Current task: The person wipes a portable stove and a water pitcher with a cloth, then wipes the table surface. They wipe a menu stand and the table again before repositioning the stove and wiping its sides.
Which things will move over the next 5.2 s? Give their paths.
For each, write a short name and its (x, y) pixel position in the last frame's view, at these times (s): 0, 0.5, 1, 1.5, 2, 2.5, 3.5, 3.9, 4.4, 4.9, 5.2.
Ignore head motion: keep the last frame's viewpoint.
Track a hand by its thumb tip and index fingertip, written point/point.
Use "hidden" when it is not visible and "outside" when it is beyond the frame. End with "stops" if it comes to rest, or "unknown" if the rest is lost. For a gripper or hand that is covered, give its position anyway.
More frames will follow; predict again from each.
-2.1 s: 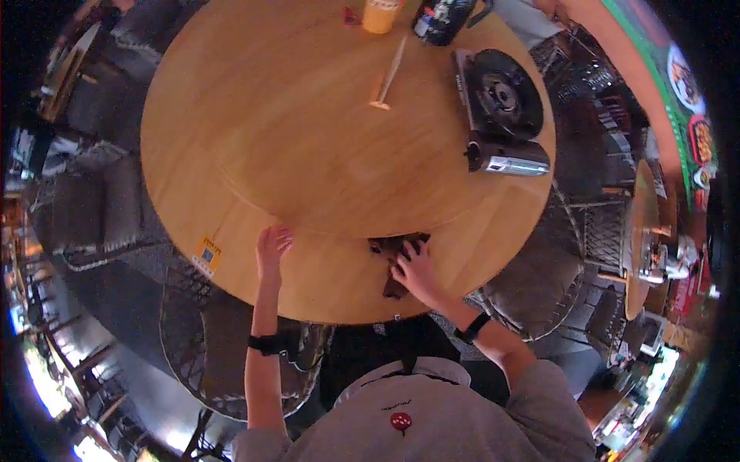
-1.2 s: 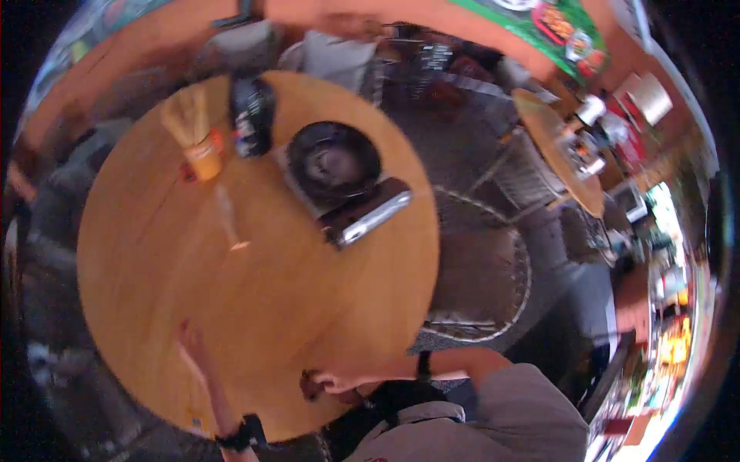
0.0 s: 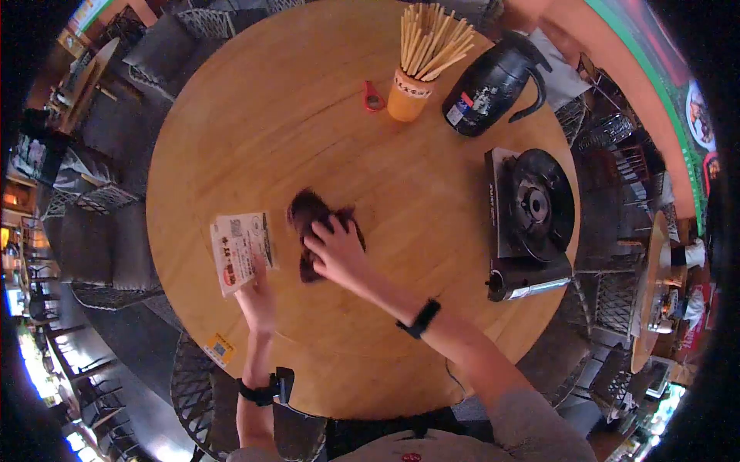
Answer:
dark brown cloth: (321, 231) (362, 159) (363, 317) (429, 304) (429, 294) (428, 294) (535, 412) (518, 454) outside outside outside
menu stand with wooden base: (243, 248) (245, 232) (338, 148) (380, 135) (358, 133) (336, 120) (424, 424) outside outside outside outside
left hand: (257, 261)/(246, 247) (256, 247)/(247, 229) (341, 166)/(333, 160) (380, 151)/(370, 150) (357, 152)/(347, 151) (328, 144)/(327, 145) (390, 450)/(381, 396) outside outside outside outside
right hand: (324, 252)/(319, 231) (352, 180)/(355, 162) (363, 343)/(358, 329) (431, 324)/(439, 307) (419, 311)/(429, 292) (421, 303)/(433, 289) (577, 429)/(561, 404) outside/(523, 441) outside outside outside

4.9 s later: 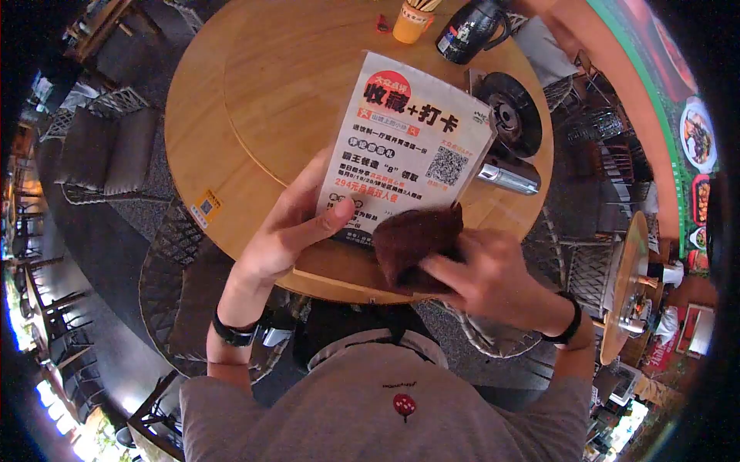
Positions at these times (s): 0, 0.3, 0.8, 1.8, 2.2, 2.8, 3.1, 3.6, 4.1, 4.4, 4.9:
dark brown cloth: (416, 243) (462, 151) (406, 241) (388, 219) (390, 265) (402, 234) (394, 256) (414, 242) (399, 268) (408, 259) (394, 275)
menu stand with wooden base: (401, 171) (379, 182) (359, 120) (361, 148) (338, 165) (352, 198) (337, 180) (359, 199) (370, 196) (378, 209) (383, 199)
left hand: (355, 200)/(359, 144) (346, 211)/(352, 149) (323, 175)/(316, 123) (349, 176)/(335, 149) (320, 178)/(313, 159) (398, 224)/(364, 188) (349, 220)/(361, 195) (369, 250)/(368, 217) (383, 244)/(389, 215) (389, 267)/(386, 222) (372, 230)/(389, 216)
right hand: (430, 289)/(419, 256) (453, 210)/(455, 162) (413, 258)/(416, 220) (390, 235)/(394, 210) (395, 250)/(383, 244) (388, 243)/(406, 211) (400, 272)/(401, 237) (415, 226)/(419, 211) (387, 274)/(393, 249) (406, 262)/(413, 239) (394, 273)/(390, 254)

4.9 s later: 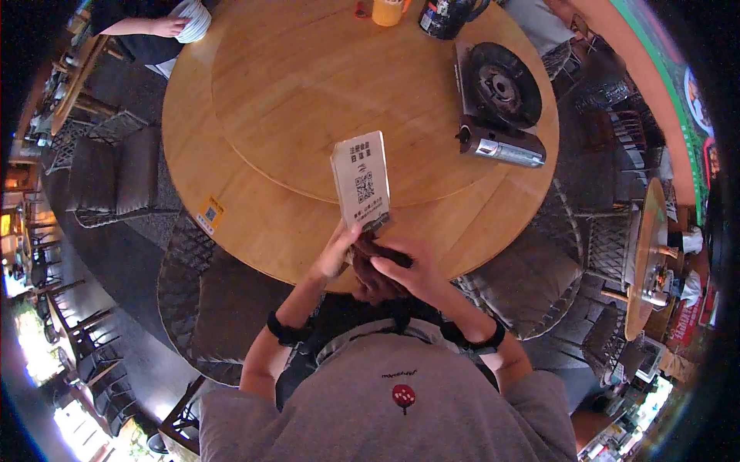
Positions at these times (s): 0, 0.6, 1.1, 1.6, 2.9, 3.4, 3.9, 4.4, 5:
dark brown cloth: (378, 266) (399, 240) (400, 215) (416, 191) (400, 175) (393, 146) (392, 145) (408, 145) (377, 216)
menu stand with wooden base: (363, 188) (399, 212) (393, 225) (369, 224) (300, 165) (262, 212) (271, 212) stops
left hand: (352, 222)/(374, 205) (354, 206)/(400, 215) (359, 208)/(393, 211) (348, 215)/(381, 226) (300, 183)/(300, 168) (300, 216)/(266, 197) (291, 223)/(262, 214) (318, 207)/(324, 203) (313, 234)/(315, 241)
right hand: (377, 264)/(374, 245) (389, 265)/(377, 247) (390, 227)/(383, 209) (410, 191)/(425, 171) (398, 166)/(422, 139) (380, 131)/(393, 106) (379, 139)/(389, 112) (398, 140)/(403, 117) (382, 238)/(365, 229)

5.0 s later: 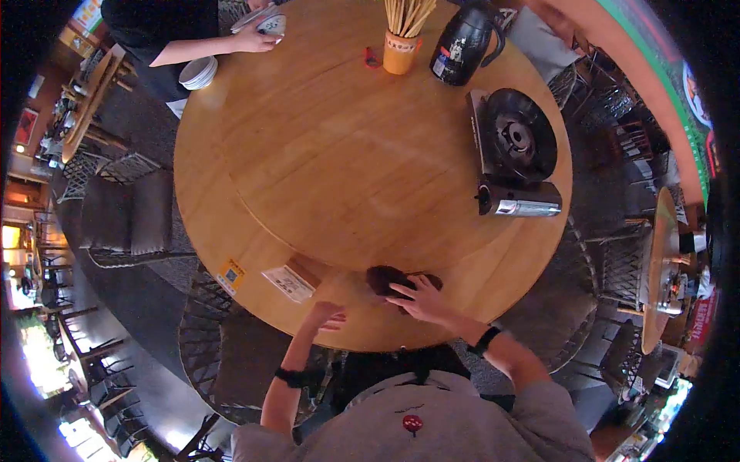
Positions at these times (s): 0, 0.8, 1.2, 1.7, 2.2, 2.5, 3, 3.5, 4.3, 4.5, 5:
dark brown cloth: (400, 284) (421, 290) (423, 291) (424, 291) (423, 292) (424, 292) (422, 292) (418, 307) (369, 172) (318, 187) (415, 293)
menu stand with wooden base: (293, 280) (270, 273) (354, 136) (399, 85) (404, 84) (394, 83) stops
left hand: (337, 301)/(339, 306) (253, 278)/(238, 260) (332, 117)/(340, 93) (399, 71)/(412, 62) (404, 74)/(415, 57) (412, 131)/(416, 103) (392, 291)/(388, 269) (384, 275)/(378, 261) (290, 243)/(290, 242) (291, 244)/(290, 242) (305, 232)/(312, 230)
right hand: (405, 305)/(389, 299) (418, 303)/(410, 294) (419, 302)/(411, 292) (419, 301)/(410, 291) (420, 302)/(411, 292) (419, 303)/(410, 292) (417, 301)/(409, 290) (430, 313)/(424, 302) (354, 155)/(354, 133) (308, 184)/(298, 165) (418, 308)/(408, 294)

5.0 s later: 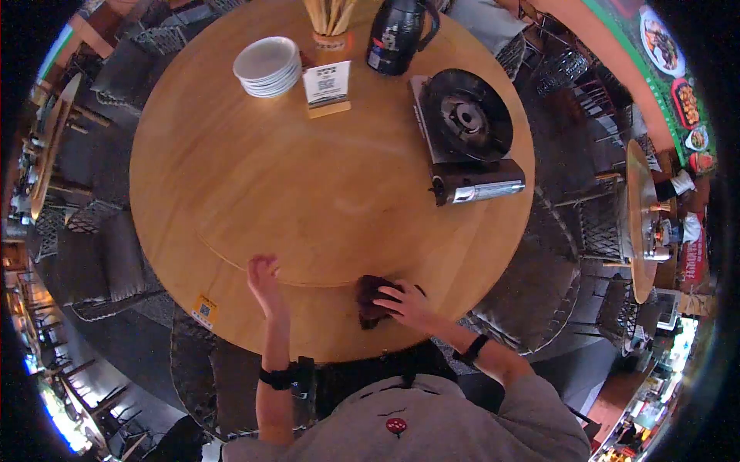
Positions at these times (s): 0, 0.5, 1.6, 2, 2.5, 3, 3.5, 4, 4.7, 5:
dark brown cloth: (383, 299) (426, 297) (426, 297) (426, 297) (426, 297) (426, 297) (450, 301) (452, 323) (456, 301) (468, 277)
black portable gas stove: (467, 135) (467, 135) (445, 153) (400, 165) (379, 173) stops
left hand: (258, 261)/(264, 257) (415, 170)/(414, 173) (388, 168)/(397, 166) (337, 184)/(348, 180) (312, 193)/(322, 192) (315, 227)/(313, 223) (331, 269)/(331, 265) (448, 330)/(450, 318) (412, 287)/(414, 279) (408, 268)/(413, 271)
right hand: (389, 313)/(375, 302) (482, 244)/(476, 239) (512, 176)/(503, 176) (474, 178)/(465, 179) (457, 189)/(449, 188) (453, 276)/(459, 269) (478, 286)/(477, 286) (461, 318)/(463, 310) (494, 279)/(470, 269) (503, 243)/(484, 239)

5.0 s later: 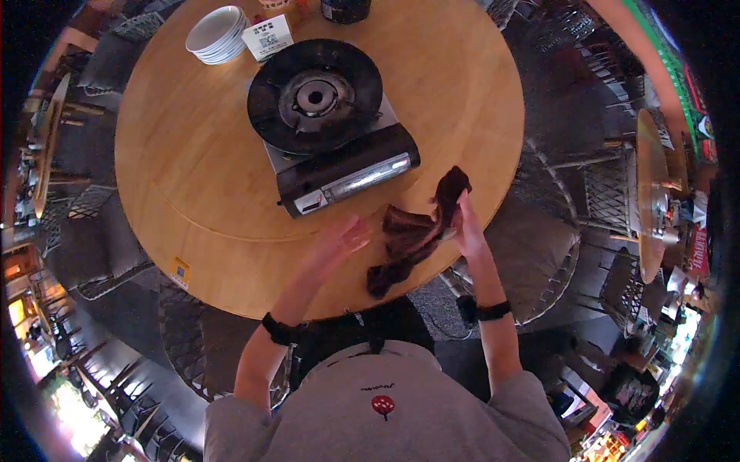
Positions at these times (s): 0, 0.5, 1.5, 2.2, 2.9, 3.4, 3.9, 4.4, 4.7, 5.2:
dark brown cloth: (419, 231) (436, 157) (435, 145) (440, 150) (429, 161) (413, 161) (335, 251) (277, 242) (283, 226) (282, 228)
left hand: (347, 219)/(355, 222) (377, 192)/(384, 163) (374, 179)/(384, 146) (374, 182)/(384, 148) (296, 195)/(278, 182) (271, 212)/(258, 201) (343, 255)/(359, 241) (239, 238)/(248, 225) (260, 173)/(260, 168) (258, 175)/(260, 163)
right hand: (464, 192)/(444, 188) (413, 128)/(407, 121) (397, 104)/(385, 94) (411, 121)/(397, 110) (382, 137)/(384, 131) (405, 140)/(412, 133) (354, 253)/(360, 245) (332, 210)/(328, 210) (347, 226)/(343, 230) (347, 221)/(342, 228)

